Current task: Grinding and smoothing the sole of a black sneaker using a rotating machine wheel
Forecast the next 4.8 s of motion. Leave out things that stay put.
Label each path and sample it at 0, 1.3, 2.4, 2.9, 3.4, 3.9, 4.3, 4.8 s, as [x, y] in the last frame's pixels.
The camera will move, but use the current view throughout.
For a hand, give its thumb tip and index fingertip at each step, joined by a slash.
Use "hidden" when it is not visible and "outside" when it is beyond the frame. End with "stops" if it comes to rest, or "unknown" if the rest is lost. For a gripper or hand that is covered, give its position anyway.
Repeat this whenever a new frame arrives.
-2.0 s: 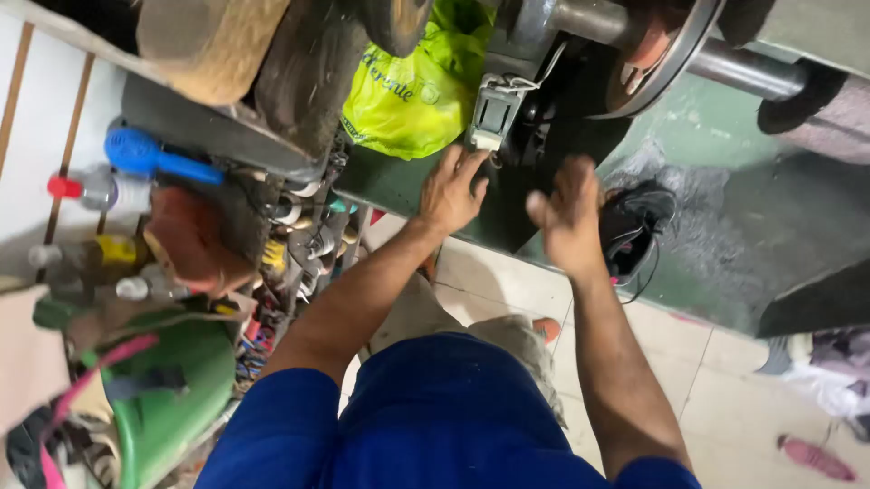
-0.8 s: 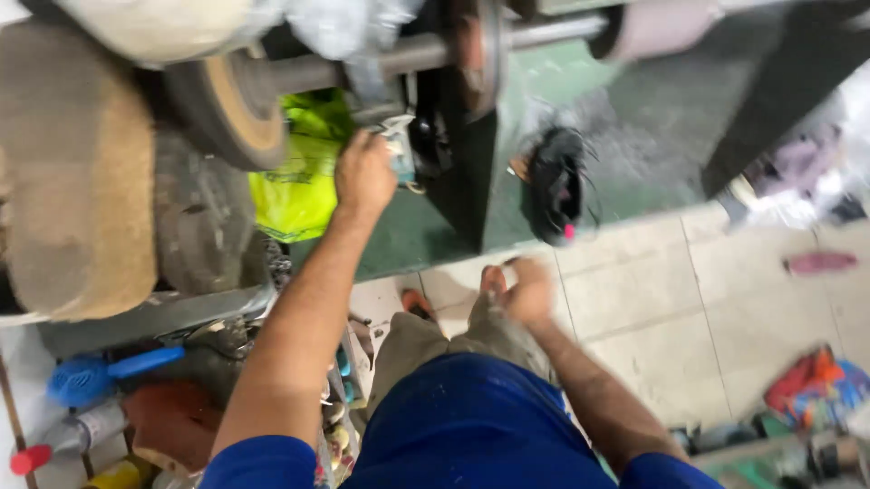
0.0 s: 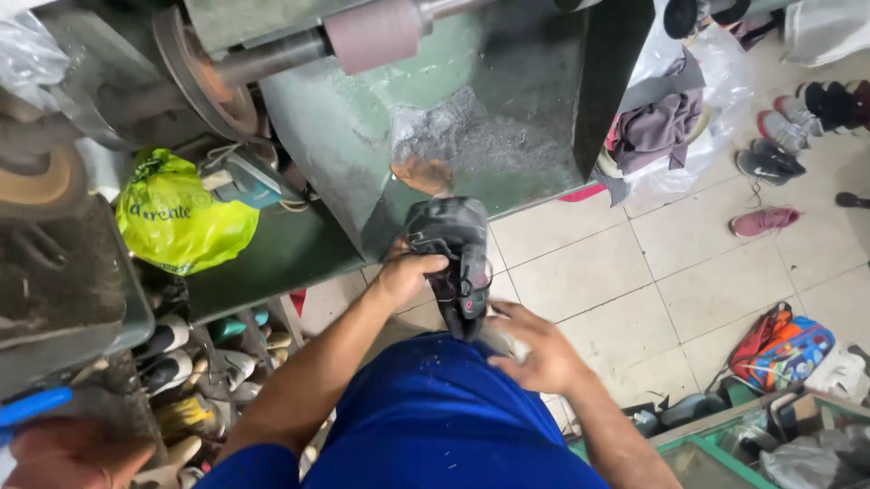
black sneaker with pink heel tab: [453, 261] [502, 193] [527, 144] stops
left hand: [455, 257]/[453, 235] [542, 124]/[530, 77] [586, 52]/[572, 26] [597, 40]/[578, 18] [580, 54]/[565, 30] [583, 41]/[574, 26] [579, 48]/[566, 34] [572, 43]/[564, 30]
right hand: [489, 358]/[488, 324] [544, 151]/[558, 104] [576, 92]/[603, 38] [569, 77]/[594, 29] [576, 91]/[598, 42] [573, 73]/[595, 28] [575, 80]/[596, 33] [576, 72]/[593, 31]

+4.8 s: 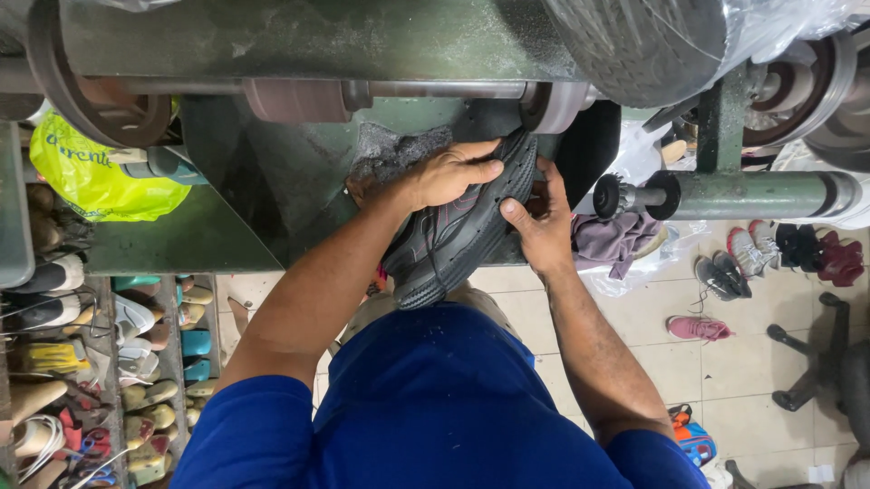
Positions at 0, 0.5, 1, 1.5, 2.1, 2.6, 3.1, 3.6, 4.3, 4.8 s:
black sneaker with pink heel tab: [459, 224] [463, 227] [464, 228] [458, 228] [461, 231] [474, 229] [475, 245] [472, 241] [482, 223] [476, 219]
left hand: [503, 168]/[508, 145] [499, 162]/[503, 141] [500, 155]/[501, 139] [506, 172]/[506, 145] [506, 159]/[500, 140] [504, 144]/[499, 135] [511, 168]/[502, 151] [512, 159]/[501, 144] [499, 127]/[495, 131] [455, 251]/[451, 215]
right hand: [501, 195]/[538, 154] [506, 189]/[539, 146] [512, 187]/[537, 146] [505, 207]/[541, 156] [515, 190]/[534, 147] [529, 172]/[529, 137] [529, 200]/[540, 153] [530, 192]/[536, 149] [531, 157]/[523, 135] [501, 184]/[524, 155]

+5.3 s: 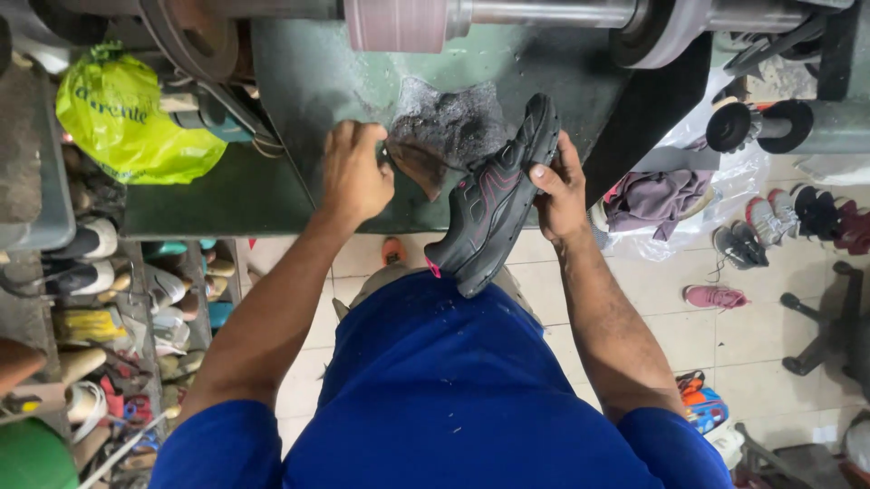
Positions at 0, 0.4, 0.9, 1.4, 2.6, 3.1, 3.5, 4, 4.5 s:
black sneaker with pink heel tab: [492, 201] [510, 198] [552, 187] [569, 178] [572, 180] [571, 166] [572, 157] [578, 134] [566, 124]
left hand: [384, 169]/[379, 138] [505, 223]/[495, 157] [561, 213]/[560, 136] [589, 196]/[584, 123] [583, 194]/[579, 121] [589, 170]/[575, 107] [607, 150]/[586, 98] [617, 111]/[597, 79] [607, 91]/[598, 76]
right hand: [535, 159]/[551, 124] [561, 146]/[572, 119] [620, 135]/[618, 112] [633, 114]/[623, 95] [639, 115]/[626, 93] [633, 90]/[617, 78] [622, 86]/[604, 90] [622, 60]/[602, 70] [602, 75]/[586, 79]

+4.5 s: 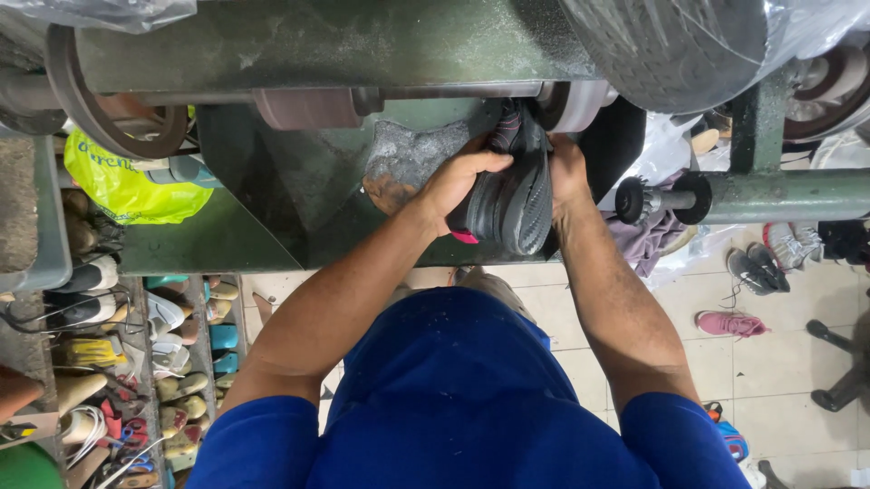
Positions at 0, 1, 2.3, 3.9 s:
black sneaker with pink heel tab: [506, 183] [507, 194] [511, 228] [475, 387]
left hand: [524, 163]/[525, 143] [532, 185]/[526, 151] [526, 228]/[515, 173] unknown
right hand: [547, 133]/[533, 136] [548, 121]/[531, 123] [562, 159]/[546, 157] [470, 428]/[482, 376]

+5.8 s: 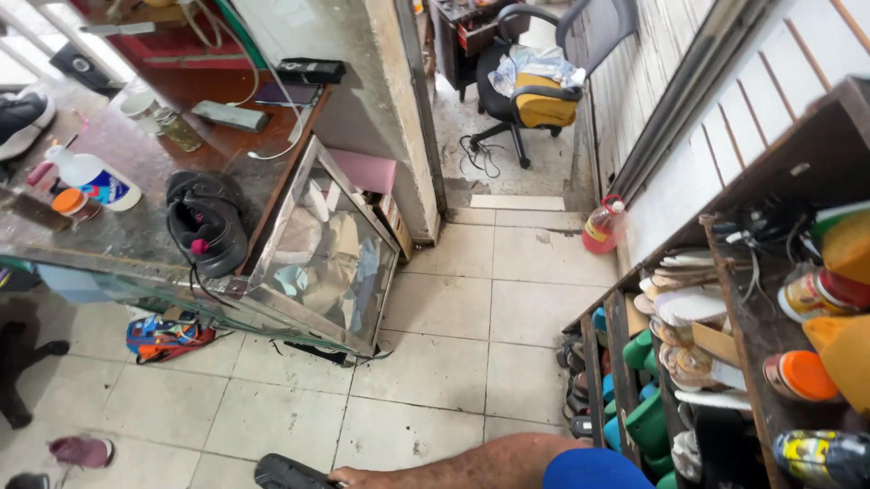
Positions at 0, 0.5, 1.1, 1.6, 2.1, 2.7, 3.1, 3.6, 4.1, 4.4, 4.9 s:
black sneaker with pink heel tab: [292, 475] outside outside outside outside outside outside outside outside outside outside
right hand: [335, 481]/[324, 478] outside outside outside outside outside outside outside outside outside outside

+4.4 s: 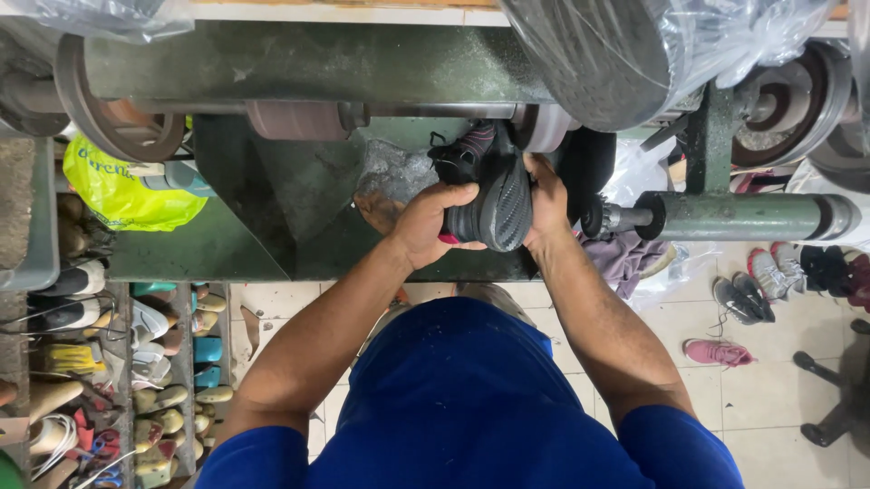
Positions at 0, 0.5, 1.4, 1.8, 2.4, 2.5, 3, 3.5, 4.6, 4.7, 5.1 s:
left hand: [479, 189]/[485, 188] [486, 178]/[488, 178] [491, 186]/[488, 180] [500, 190]/[495, 181] [502, 186]/[495, 173] [500, 185]/[493, 173] [478, 188]/[473, 184] [499, 198]/[499, 191] [504, 184]/[499, 180] [501, 181]/[496, 177] [508, 191]/[501, 186]
right hand: [520, 152]/[516, 153] [516, 147]/[514, 149] [533, 152]/[511, 152] [530, 152]/[509, 150] [521, 148]/[505, 140] [520, 148]/[505, 138] [521, 169]/[513, 149] [529, 240]/[533, 170] [528, 223]/[534, 155] [528, 221]/[532, 154] [530, 228]/[533, 158]

